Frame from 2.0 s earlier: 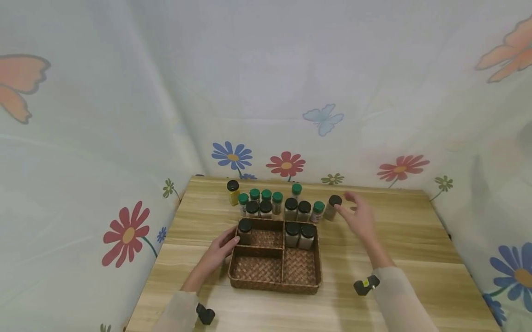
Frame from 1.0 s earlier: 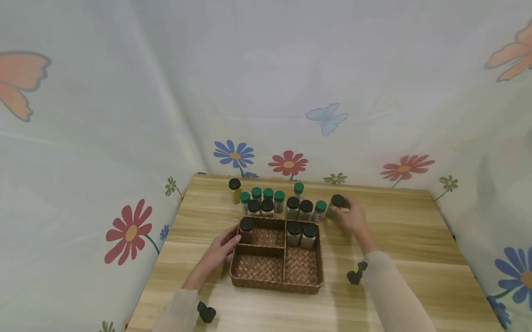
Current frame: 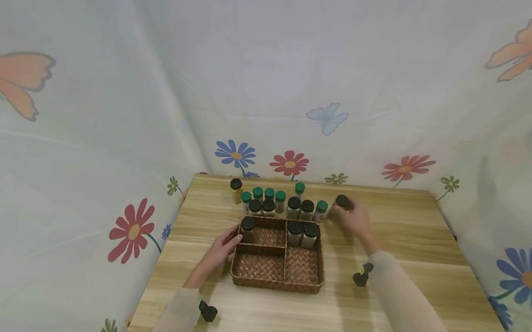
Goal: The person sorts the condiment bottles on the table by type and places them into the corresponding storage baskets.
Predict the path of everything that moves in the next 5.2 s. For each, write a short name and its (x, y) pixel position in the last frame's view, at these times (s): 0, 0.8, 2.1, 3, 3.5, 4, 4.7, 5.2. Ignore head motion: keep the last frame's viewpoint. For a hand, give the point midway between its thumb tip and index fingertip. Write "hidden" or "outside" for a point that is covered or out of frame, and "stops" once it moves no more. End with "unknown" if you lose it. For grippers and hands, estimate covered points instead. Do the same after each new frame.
black-capped spice jar: (338, 207) (342, 206) (286, 210) (267, 218) (261, 226) stops
right hand: (331, 203) (336, 201) (282, 204) (262, 212) (255, 220) (255, 225) stops

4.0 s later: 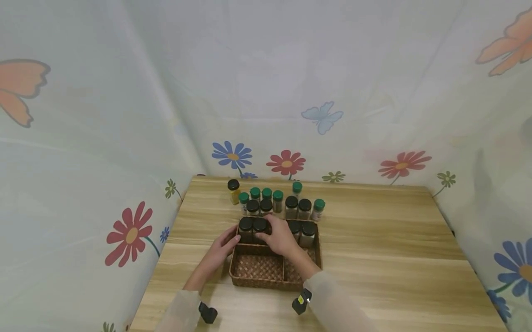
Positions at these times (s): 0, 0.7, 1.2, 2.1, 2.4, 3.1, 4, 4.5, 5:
right hand: (253, 225) (254, 227) (254, 226) (255, 224) (260, 220) (296, 203) (314, 203) (312, 206) (310, 208)

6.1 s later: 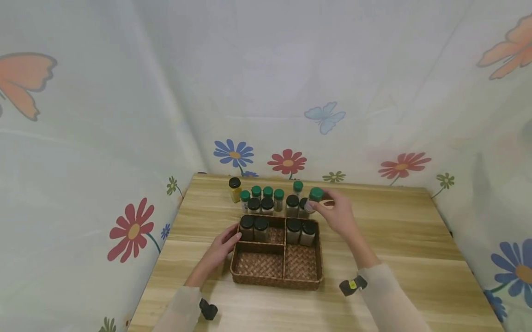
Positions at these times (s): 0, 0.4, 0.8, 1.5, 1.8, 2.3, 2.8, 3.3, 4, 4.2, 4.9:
green-capped spice bottle: (313, 200) (283, 217) (258, 238) (245, 252) stops
right hand: (306, 196) (277, 215) (252, 234) (238, 246) (236, 250) (237, 251) (238, 249) (239, 249) (239, 251) (242, 252) (275, 220)

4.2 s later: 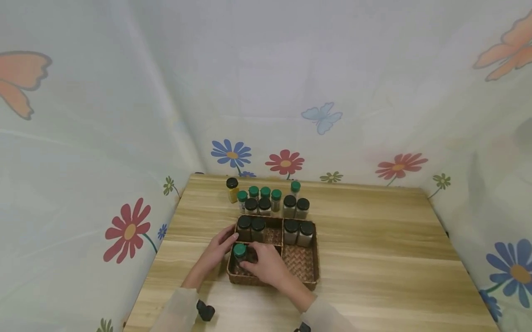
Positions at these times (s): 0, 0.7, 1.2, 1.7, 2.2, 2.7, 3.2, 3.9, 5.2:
black-capped spice jar: (302, 208) (302, 208) (302, 208) (302, 208) (302, 208) (300, 208) (301, 208) (315, 200) (299, 232)
right hand: (239, 253) (272, 220) (295, 198) (301, 195) (301, 201) (295, 205) (298, 205) (311, 194) (294, 224)

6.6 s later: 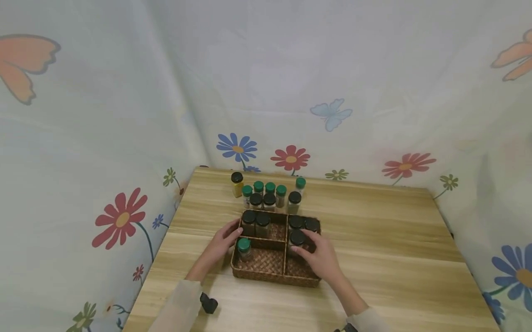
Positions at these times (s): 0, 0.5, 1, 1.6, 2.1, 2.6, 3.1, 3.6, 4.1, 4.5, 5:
right hand: (290, 237) (288, 238) (288, 238) (289, 239) (289, 238) (289, 239) (291, 238) (302, 239) (324, 221) (314, 209) (300, 200)

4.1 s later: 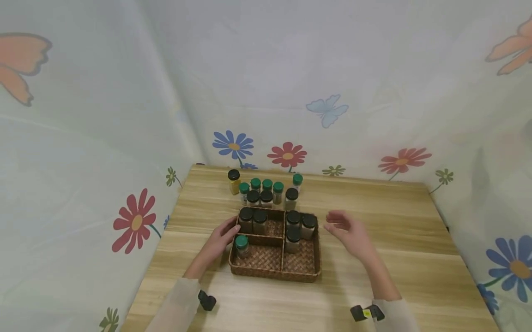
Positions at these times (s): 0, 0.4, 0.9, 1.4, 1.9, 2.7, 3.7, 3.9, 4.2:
black-capped spice jar: (291, 199) (291, 199) (291, 199) (291, 199) (290, 199) (291, 200) (297, 197) (302, 197) (318, 196)
right hand: (319, 218) (310, 206) (297, 197) (290, 194) (289, 194) (285, 196) (292, 193) (297, 192) (311, 192)

